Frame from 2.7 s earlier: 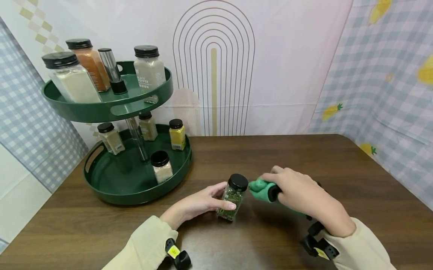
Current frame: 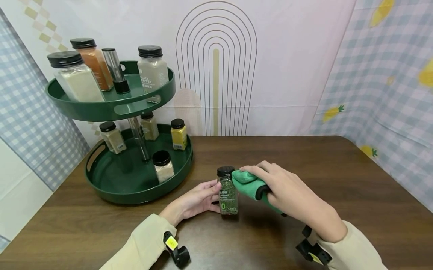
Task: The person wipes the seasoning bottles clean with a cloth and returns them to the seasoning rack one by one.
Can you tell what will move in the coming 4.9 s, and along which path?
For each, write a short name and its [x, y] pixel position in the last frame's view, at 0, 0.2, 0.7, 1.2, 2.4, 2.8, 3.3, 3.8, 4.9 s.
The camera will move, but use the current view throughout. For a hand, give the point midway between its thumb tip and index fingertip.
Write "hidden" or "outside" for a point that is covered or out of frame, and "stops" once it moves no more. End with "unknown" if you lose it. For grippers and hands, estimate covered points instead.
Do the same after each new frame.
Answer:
green cloth with black trim: [252, 187] [244, 188] [245, 198] [258, 213] [245, 213] [246, 208] [246, 197] [247, 214] [242, 215]
right hand: [257, 176] [252, 179] [254, 190] [263, 204] [251, 205] [254, 199] [253, 191] [254, 205] [249, 207]

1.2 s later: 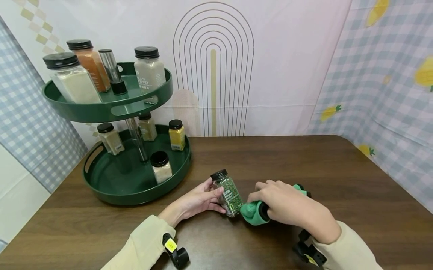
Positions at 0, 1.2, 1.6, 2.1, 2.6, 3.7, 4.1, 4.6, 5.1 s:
green cloth with black trim: [256, 213] [242, 213] [244, 208] [243, 196] [245, 214] [240, 215] [243, 195] [240, 205] [245, 224]
right hand: [261, 203] [249, 205] [251, 199] [251, 191] [251, 205] [247, 206] [250, 188] [250, 196] [252, 214]

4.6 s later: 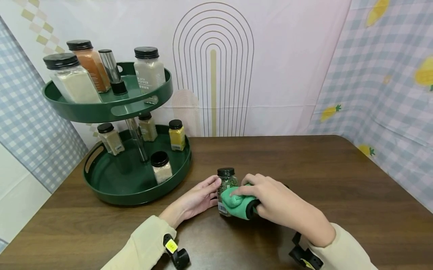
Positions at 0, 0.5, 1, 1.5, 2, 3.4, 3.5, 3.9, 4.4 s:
glass jar of green herbs with black lid: [226, 187] [228, 191] [226, 195] [223, 196] [227, 188] [225, 186] [225, 187] [225, 189] [224, 191]
green cloth with black trim: [240, 205] [245, 224] [242, 185] [237, 193] [235, 212] [238, 205] [238, 209] [242, 214] [243, 199]
right hand: [250, 195] [252, 214] [251, 178] [245, 189] [243, 208] [247, 199] [247, 203] [250, 203] [253, 191]

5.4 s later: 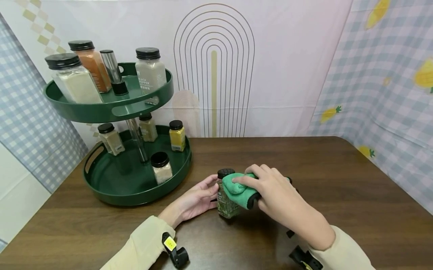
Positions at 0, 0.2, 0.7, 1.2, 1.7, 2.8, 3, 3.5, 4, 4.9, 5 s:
glass jar of green herbs with black lid: [225, 198] [225, 187] [226, 192] [223, 196] [224, 189] [221, 195] [221, 193] stops
green cloth with black trim: [241, 191] [239, 205] [241, 224] [240, 190] [238, 207] [240, 194] [240, 205] [243, 224] [238, 190] [244, 206] [246, 209]
right hand: [250, 186] [247, 198] [250, 213] [249, 185] [245, 201] [250, 188] [249, 198] [251, 214] [247, 185] [256, 200] [258, 202]

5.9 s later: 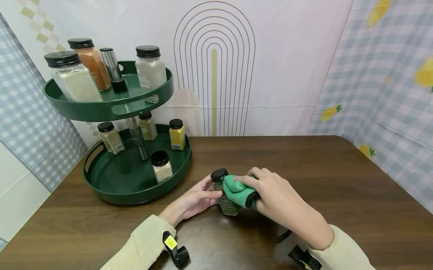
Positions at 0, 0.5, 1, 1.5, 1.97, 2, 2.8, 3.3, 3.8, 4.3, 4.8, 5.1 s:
green cloth with black trim: [240, 192] [247, 209] [244, 194] [239, 193] [239, 212] [239, 213] [240, 190] [243, 204] [249, 218] [250, 190] [244, 189] [243, 191]
right hand: [250, 185] [257, 202] [252, 188] [247, 188] [248, 205] [248, 207] [250, 183] [252, 195] [255, 210] [258, 183] [252, 182] [251, 184]

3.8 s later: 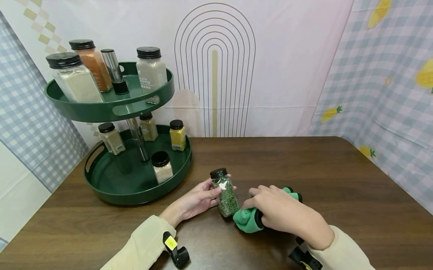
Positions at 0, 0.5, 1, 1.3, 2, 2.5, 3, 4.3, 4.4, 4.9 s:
glass jar of green herbs with black lid: [225, 193] [226, 194] [227, 195] [226, 193] [227, 188] [225, 189] [226, 185] [221, 182] [221, 182] [217, 180]
green cloth with black trim: [249, 219] [251, 191] [245, 190] [243, 191] [248, 207] [246, 193] [238, 207] [248, 184] [246, 182] [239, 193]
left hand: [228, 181] [226, 181] [228, 183] [226, 182] [224, 178] [225, 179] [227, 181] [220, 177] [219, 177] [217, 174]
right hand: [256, 210] [259, 184] [253, 183] [251, 185] [258, 200] [254, 187] [246, 199] [253, 177] [251, 176] [248, 189]

